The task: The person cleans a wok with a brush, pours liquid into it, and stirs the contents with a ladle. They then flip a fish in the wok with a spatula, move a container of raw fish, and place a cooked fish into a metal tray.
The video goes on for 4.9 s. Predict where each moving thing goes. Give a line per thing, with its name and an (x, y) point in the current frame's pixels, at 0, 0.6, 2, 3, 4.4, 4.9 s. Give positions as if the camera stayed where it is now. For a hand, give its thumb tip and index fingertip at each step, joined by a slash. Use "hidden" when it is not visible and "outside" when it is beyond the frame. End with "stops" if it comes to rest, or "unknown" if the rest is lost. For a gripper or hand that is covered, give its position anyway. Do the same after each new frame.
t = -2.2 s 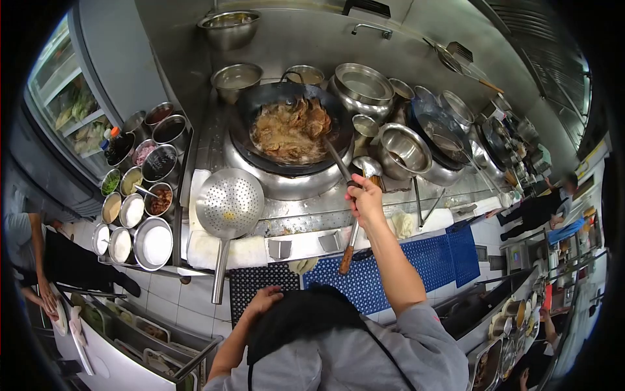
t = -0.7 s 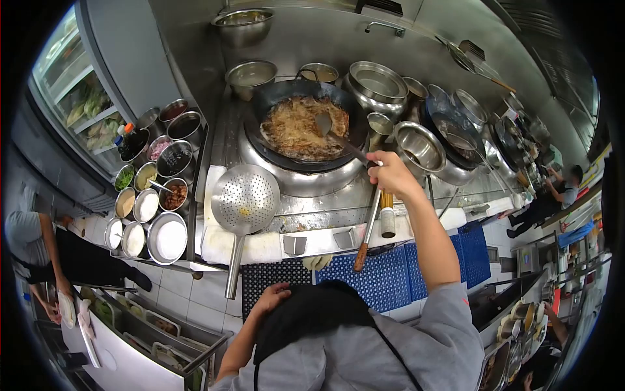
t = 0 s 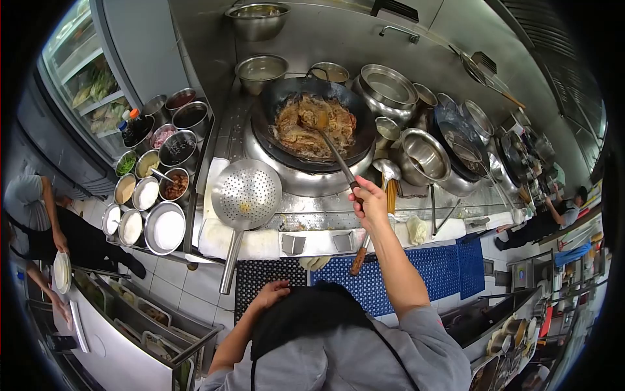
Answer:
long-handled metal spatula: (337, 154) (335, 153) (319, 136) (344, 137) hidden hidden
left hand: (289, 291)/(289, 283) (289, 286)/(290, 279) (287, 293)/(285, 284) (298, 293)/(298, 284) (309, 301)/(318, 298) (432, 303)/(437, 298)
right hand: (354, 189)/(355, 177) (354, 176)/(353, 167) (340, 181)/(339, 164) (364, 188)/(368, 173) (323, 231)/(320, 241) (480, 259)/(470, 268)

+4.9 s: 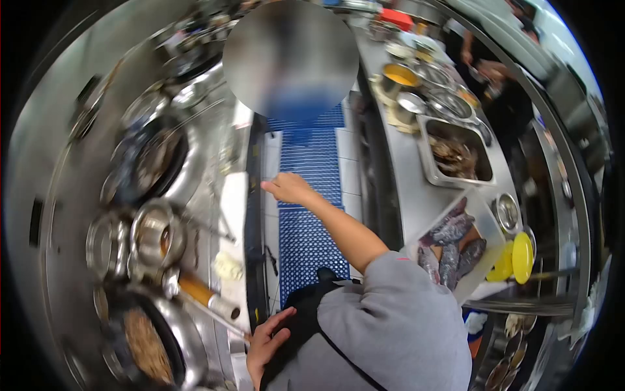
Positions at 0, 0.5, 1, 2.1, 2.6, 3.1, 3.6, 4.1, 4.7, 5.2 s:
metal tray of fried fish: (455, 152) (455, 152) (455, 152) (455, 152) (456, 150) (456, 168) (455, 168) (456, 153) stops
left hand: (291, 333)/(291, 310) (326, 230)/(332, 224) (340, 174)/(348, 172) (434, 219)/(445, 215) (424, 140)/(434, 128) (410, 153)/(425, 143) (373, 143)/(387, 137) (322, 145)/(328, 144) (292, 143)/(295, 144) (314, 117)/(318, 118)
right hand: (263, 188)/(276, 197) (315, 147)/(325, 155) (367, 132)/(370, 138) (458, 298)/(456, 308) (440, 173)/(446, 176) (438, 197)/(444, 198) (434, 189)/(441, 189) (364, 101)/(373, 104) (353, 91)/(358, 93) (313, 80)/(312, 80)

